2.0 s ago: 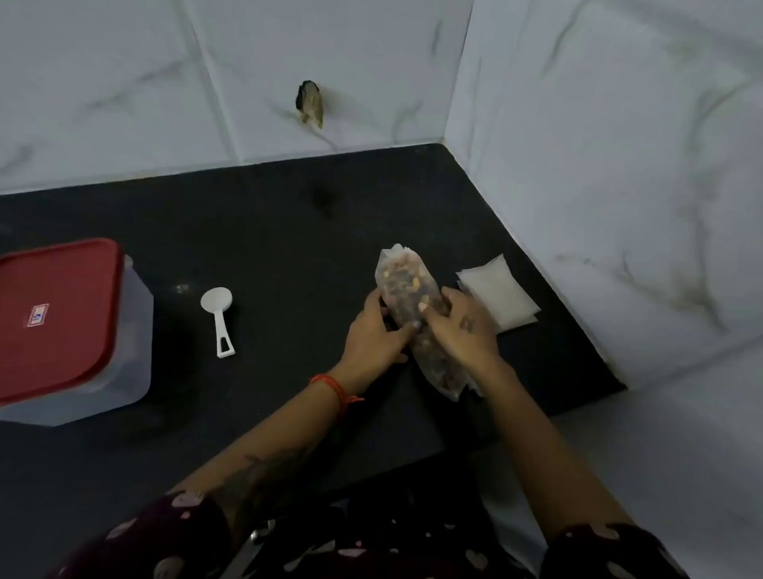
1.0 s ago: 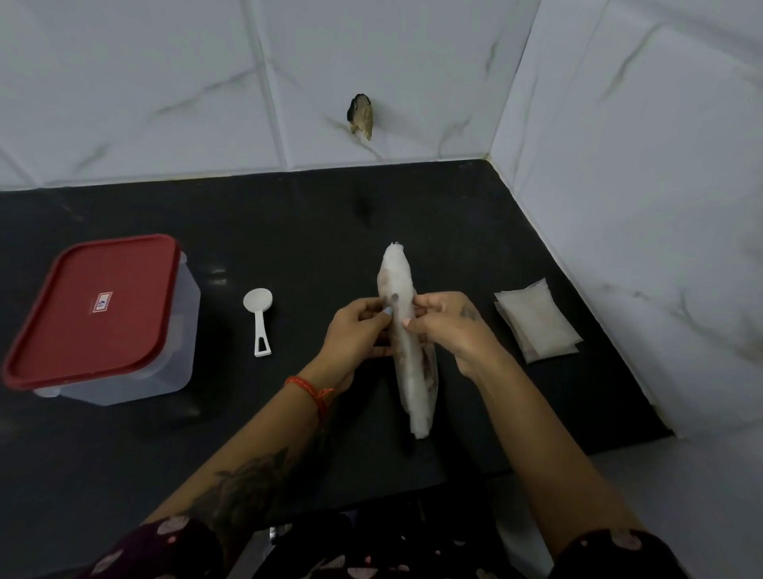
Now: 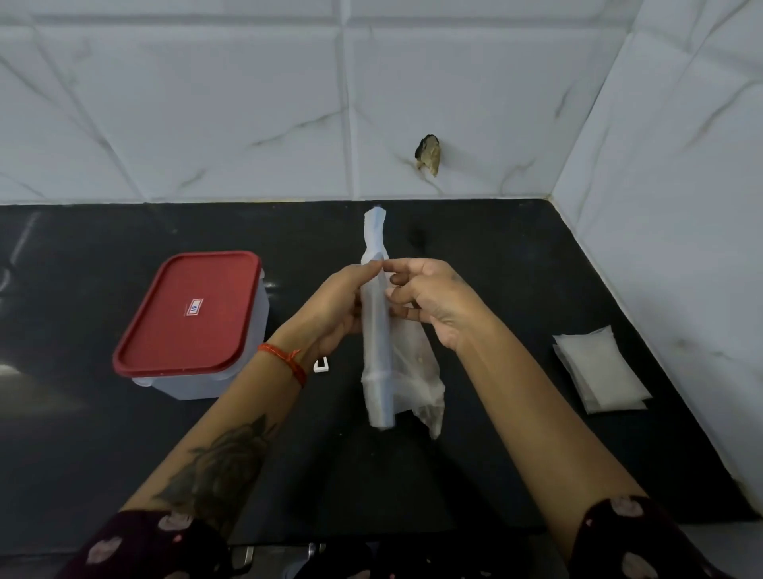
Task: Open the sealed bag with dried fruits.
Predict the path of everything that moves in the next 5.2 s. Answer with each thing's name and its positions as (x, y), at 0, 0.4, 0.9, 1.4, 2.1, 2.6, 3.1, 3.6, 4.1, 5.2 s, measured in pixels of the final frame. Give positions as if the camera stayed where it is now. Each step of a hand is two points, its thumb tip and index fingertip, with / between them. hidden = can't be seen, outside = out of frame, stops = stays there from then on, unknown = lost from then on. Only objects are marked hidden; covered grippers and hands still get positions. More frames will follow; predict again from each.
large zip bag of dried fruits: (393, 334) (395, 326) (399, 311) (398, 312) (405, 308) (404, 298) (404, 303) (398, 312) (403, 309) (398, 315)
left hand: (382, 260)/(395, 274) (377, 242)/(392, 258) (381, 233)/(392, 234) (375, 227)/(382, 219) (395, 204)/(401, 213) (378, 206)/(401, 205) (376, 196)/(392, 202) (378, 238)/(395, 236) (392, 188)/(399, 212) (359, 276)/(379, 271)
right hand: (387, 294)/(376, 267) (369, 268)/(365, 248) (383, 244)/(379, 216) (385, 234)/(387, 233) (392, 226)/(402, 196) (425, 206)/(416, 201) (428, 197)/(417, 198) (421, 191)/(424, 194) (415, 194)/(416, 217) (428, 273)/(418, 255)

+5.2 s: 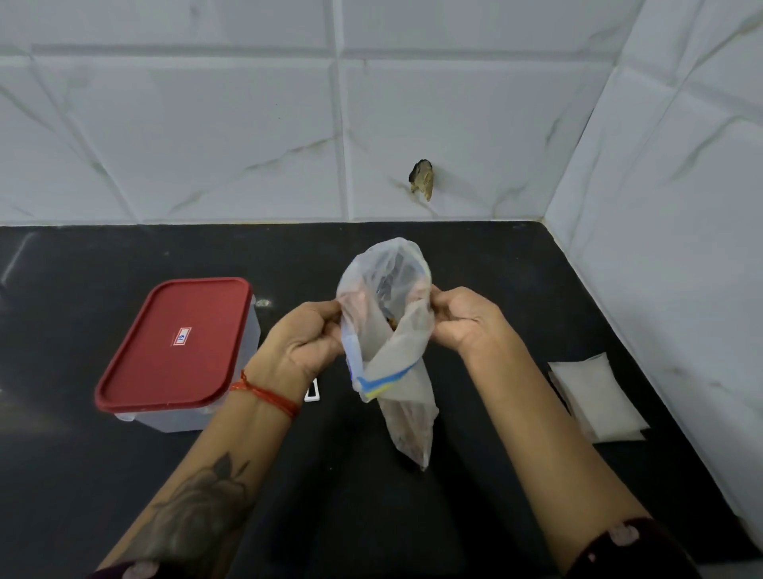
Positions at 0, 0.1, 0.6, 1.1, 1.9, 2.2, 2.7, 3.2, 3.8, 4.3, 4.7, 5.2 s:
large zip bag of dried fruits: (390, 344) (388, 346) (391, 345) (399, 345) (401, 342) (399, 337) (394, 333) (403, 336) (410, 358) (408, 375) stops
left hand: (350, 304)/(370, 298) (347, 310)/(371, 298) (385, 301)/(371, 303) (364, 340)/(378, 319) (380, 381)/(389, 336) (373, 371)/(391, 354) (389, 364)/(380, 343) (378, 396)/(390, 359) (393, 314)/(347, 282) (371, 336)/(374, 326) (378, 285)/(387, 305) (403, 277)/(388, 284)
right hand: (420, 300)/(410, 282) (429, 309)/(421, 288) (412, 323)/(412, 324) (445, 329)/(426, 317) (441, 359)/(430, 331) (439, 364)/(424, 340) (442, 332)/(425, 325) (449, 361)/(439, 352) (430, 319)/(464, 287) (444, 322)/(433, 327) (419, 300)/(421, 304) (436, 290)/(423, 297)

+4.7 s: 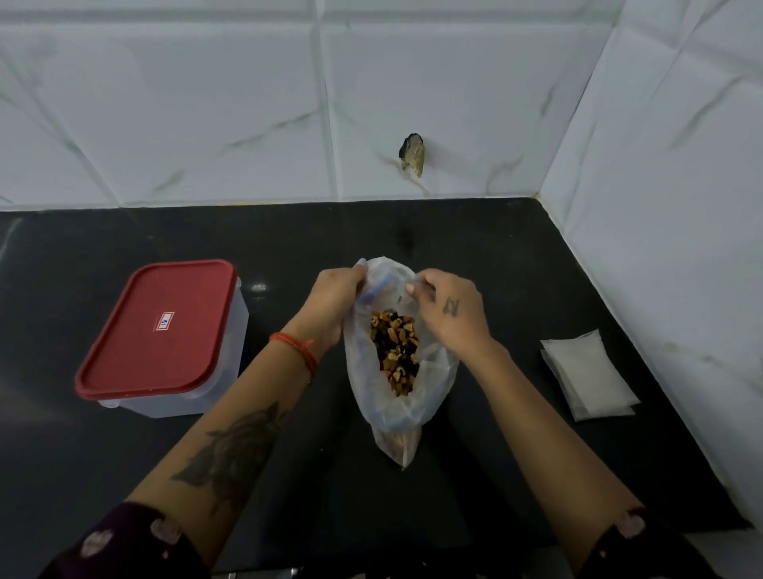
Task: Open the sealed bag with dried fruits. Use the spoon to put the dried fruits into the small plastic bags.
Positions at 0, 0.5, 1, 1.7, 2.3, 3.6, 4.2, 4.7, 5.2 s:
left hand: (366, 265)/(375, 286) (391, 257)/(376, 264) (380, 280)/(395, 289) (365, 324)/(366, 321) (356, 328)/(360, 334) (387, 414)/(396, 385) (369, 370)/(378, 375) (377, 392)/(357, 359) (407, 331)/(409, 301)
right hand: (408, 280)/(411, 285) (426, 270)/(413, 278) (419, 283)/(409, 280) (437, 315)/(435, 313) (454, 313)/(447, 325) (429, 390)/(426, 370) (443, 381)/(446, 373) (444, 363)/(431, 364) (386, 383)/(410, 314)

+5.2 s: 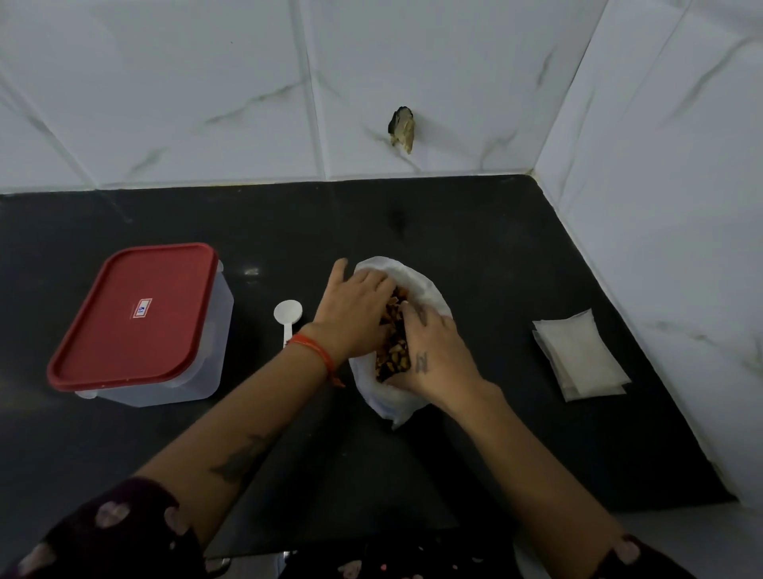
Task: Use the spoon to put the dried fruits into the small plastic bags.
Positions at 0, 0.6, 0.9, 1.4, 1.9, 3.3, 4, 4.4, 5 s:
large zip bag of dried fruits: (397, 340) (398, 342) (394, 339) (397, 342) (398, 344) (471, 352) stops
left hand: (395, 314)/(397, 283) (391, 314)/(402, 283) (373, 337)/(388, 289) (367, 338)/(371, 323) (363, 346)/(351, 292) (437, 359)/(444, 314) (456, 361)/(439, 309) (456, 322)/(467, 302) (458, 312)/(481, 286)
right hand: (374, 367)/(398, 297) (386, 338)/(385, 297) (386, 355)/(413, 285) (424, 330)/(441, 300) (434, 337)/(443, 304) (523, 335)/(533, 308) (461, 370)/(492, 305) (469, 368)/(490, 310) (460, 378)/(471, 325)

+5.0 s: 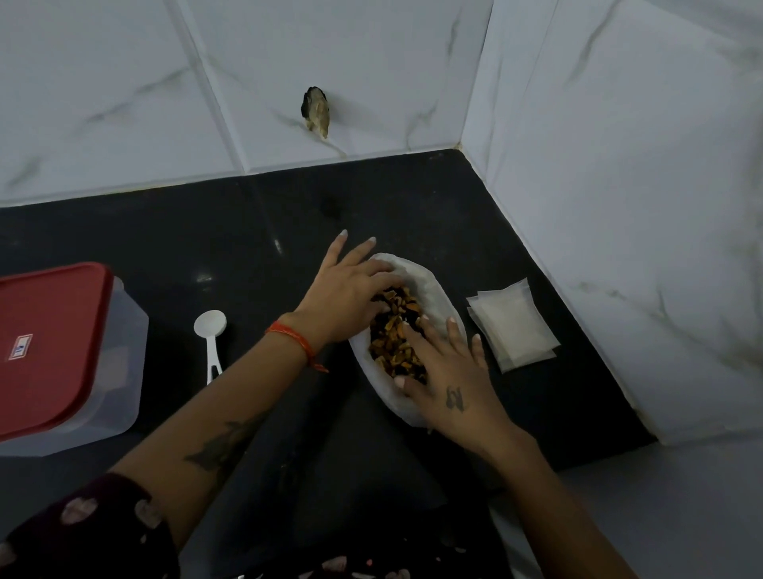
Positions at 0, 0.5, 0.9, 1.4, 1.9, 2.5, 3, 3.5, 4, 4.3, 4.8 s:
small clear plastic bag: (515, 324) (515, 324) (515, 324) (515, 324) (515, 324) (511, 312) (510, 313) (413, 277) (285, 321) (279, 333) (284, 348)
left hand: (389, 300)/(410, 270) (363, 294)/(345, 245) (292, 324)/(257, 274) (291, 340)/(273, 286) (392, 311)/(378, 254) (511, 339)/(498, 292) (521, 344)/(502, 298) (464, 282)/(408, 241) (329, 333)/(286, 280) (307, 356)/(282, 289) (310, 370)/(286, 308)
right hand: (394, 368)/(402, 312) (373, 295)/(392, 247) (293, 293)/(320, 240) (284, 312)/(319, 261) (390, 300)/(426, 251) (519, 330)/(542, 311) (529, 322)/(539, 318) (425, 295)/(439, 288) (330, 307)/(324, 290) (292, 321)/(278, 321) (307, 334)/(281, 332)

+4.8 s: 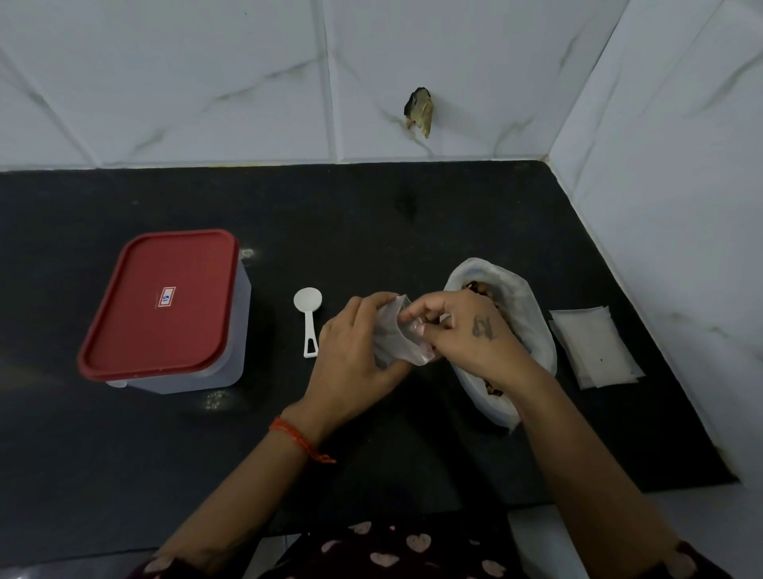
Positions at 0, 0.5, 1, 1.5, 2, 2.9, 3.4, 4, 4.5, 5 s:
white plastic spoon: (309, 316) (309, 316) (309, 316) (309, 316) (309, 316) (343, 288) (506, 330) (503, 350) stops
small clear plastic bag: (399, 333) (400, 336) (392, 338) (390, 360) (385, 362) (385, 362) (385, 362) (385, 362) (385, 362) (377, 340)
left hand: (421, 357)/(398, 296) (419, 360)/(393, 305) (418, 357)/(379, 307) (395, 377)/(366, 325) (361, 352)/(328, 305) (346, 322)/(347, 294) (492, 350)/(498, 327) (487, 341)/(490, 321) (414, 346)/(352, 292) (419, 361)/(352, 304)
right hand: (416, 323)/(394, 318) (417, 342)/(390, 328) (389, 331)/(392, 327) (401, 324)/(392, 320) (356, 305)/(358, 277) (343, 308)/(340, 296) (510, 347)/(503, 329) (518, 343)/(510, 332) (389, 308)/(390, 273) (379, 330)/(381, 312)

